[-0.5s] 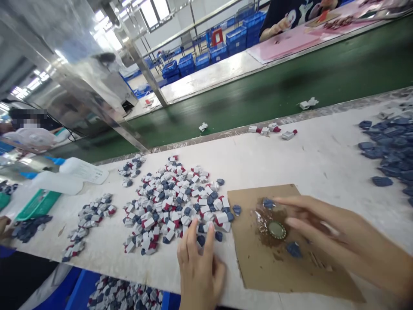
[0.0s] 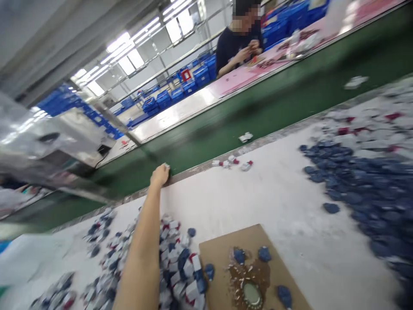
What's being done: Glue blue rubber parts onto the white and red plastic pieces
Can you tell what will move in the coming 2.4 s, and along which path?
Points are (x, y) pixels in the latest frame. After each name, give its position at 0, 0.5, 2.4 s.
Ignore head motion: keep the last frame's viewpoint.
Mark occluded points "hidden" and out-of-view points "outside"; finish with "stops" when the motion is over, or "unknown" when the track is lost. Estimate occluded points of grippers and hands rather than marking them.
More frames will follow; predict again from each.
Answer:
white plastic piece: (159, 194) (156, 210) outside

